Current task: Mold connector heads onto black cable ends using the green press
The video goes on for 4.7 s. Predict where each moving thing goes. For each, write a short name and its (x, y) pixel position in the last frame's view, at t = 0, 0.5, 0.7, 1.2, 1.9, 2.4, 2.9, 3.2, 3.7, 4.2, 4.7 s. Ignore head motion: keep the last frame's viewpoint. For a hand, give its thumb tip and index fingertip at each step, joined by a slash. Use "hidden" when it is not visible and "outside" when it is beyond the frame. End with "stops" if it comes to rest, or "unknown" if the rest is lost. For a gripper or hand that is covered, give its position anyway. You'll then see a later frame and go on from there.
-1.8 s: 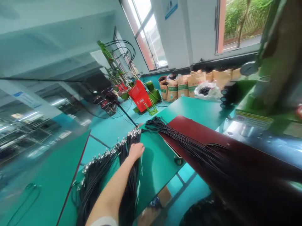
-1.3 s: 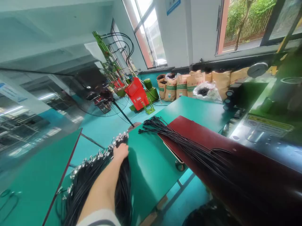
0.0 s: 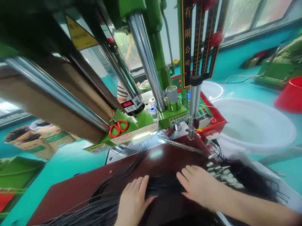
small bunch of black cables with metal plugs: hidden hidden hidden (191, 175) (181, 169) (213, 173) stops
left hand: (154, 192)/(149, 175) (173, 183)/(172, 173) (168, 178)/(167, 173) (177, 181)/(175, 177) (167, 180)/(165, 182) (208, 179)/(205, 184) (208, 172)/(208, 178) (207, 170)/(204, 176) (209, 171)/(203, 176) (209, 171)/(206, 175) (210, 173)/(204, 173)
right hand: (183, 191)/(179, 174) (212, 195)/(203, 181) (214, 213)/(203, 201) outside (207, 180)/(195, 162) (219, 169)/(208, 158) (227, 167)/(226, 170) (235, 161)/(235, 164) (237, 161)/(234, 156) (237, 154)/(236, 155) (222, 168)/(223, 173)

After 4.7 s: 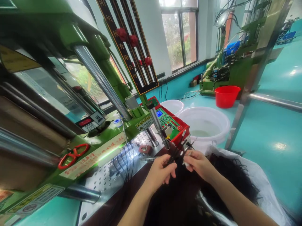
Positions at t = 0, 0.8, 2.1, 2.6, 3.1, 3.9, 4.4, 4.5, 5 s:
small bunch of black cables with metal plugs: (179, 160) (179, 163) (160, 214) (153, 199) (144, 205) (160, 202) (159, 202) (159, 202) (154, 201)
long metal jig bar: (155, 158) (155, 158) (155, 158) (155, 158) (155, 160) (159, 174) (157, 175) (157, 175) (156, 172)
left hand: (176, 162)/(175, 166) (181, 167)/(180, 170) (161, 194)/(170, 201) (153, 188)/(158, 192) (145, 190)/(150, 196) (164, 188)/(165, 195) (160, 187)/(159, 193) (161, 186)/(160, 193) (148, 186)/(156, 188)
right hand: (183, 155)/(186, 159) (197, 144)/(199, 150) (145, 208)/(136, 202) (149, 179)/(143, 178) (170, 160)/(168, 159) (166, 184)/(164, 176) stops

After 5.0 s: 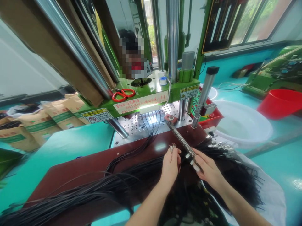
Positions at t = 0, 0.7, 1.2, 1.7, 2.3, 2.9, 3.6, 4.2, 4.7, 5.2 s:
small bunch of black cables with metal plugs: (178, 161) (181, 163) (179, 163) (175, 159) (175, 160) (174, 159) (169, 161) (167, 163) stops
long metal jig bar: (183, 142) (181, 145) (180, 145) (182, 143) (181, 145) (181, 145) (178, 148) (177, 151) (178, 151) (176, 153)
left hand: (177, 148)/(181, 153) (184, 154)/(183, 162) (184, 153)/(182, 161) (173, 145)/(173, 151) (177, 147)/(174, 153) (176, 147)/(173, 153) (163, 144)/(163, 151) (169, 148)/(166, 153) (159, 143)/(160, 151) (163, 144)/(162, 155)
right hand: (195, 155)/(189, 148) (194, 156)/(187, 150) (191, 159)/(186, 150) (195, 155)/(188, 149) (193, 157)/(187, 150) (193, 157)/(187, 149) (192, 157)/(187, 151) (190, 159)/(184, 153) stops

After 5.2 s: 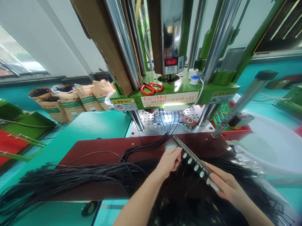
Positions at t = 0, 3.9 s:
small bunch of black cables with metal plugs: (183, 167) (189, 162)
long metal jig bar: (194, 160) (201, 156)
small bunch of black cables with molded heads: (169, 127) (176, 135)
left hand: (182, 148)/(179, 158) (175, 130)/(183, 131)
right hand: (210, 171)/(201, 162) (184, 105)/(182, 108)

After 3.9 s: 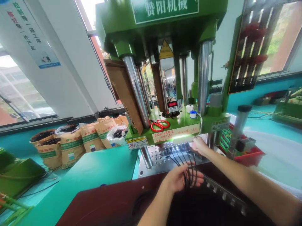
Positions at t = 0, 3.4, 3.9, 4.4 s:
small bunch of black cables with metal plugs: (212, 204) (191, 163) (182, 157) (183, 159)
long metal jig bar: (223, 192) (186, 143) hidden hidden
left hand: (187, 164)/(195, 164) (195, 161)/(200, 165) (183, 148)/(182, 150) (176, 146)/(176, 150)

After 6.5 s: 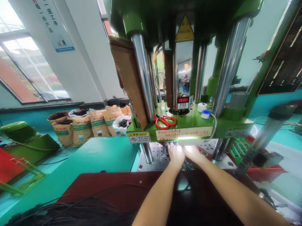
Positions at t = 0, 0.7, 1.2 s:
small bunch of black cables with metal plugs: (187, 166) (185, 161) (183, 161)
left hand: (181, 146)/(181, 145) (183, 148)/(180, 144) (177, 148)/(176, 142)

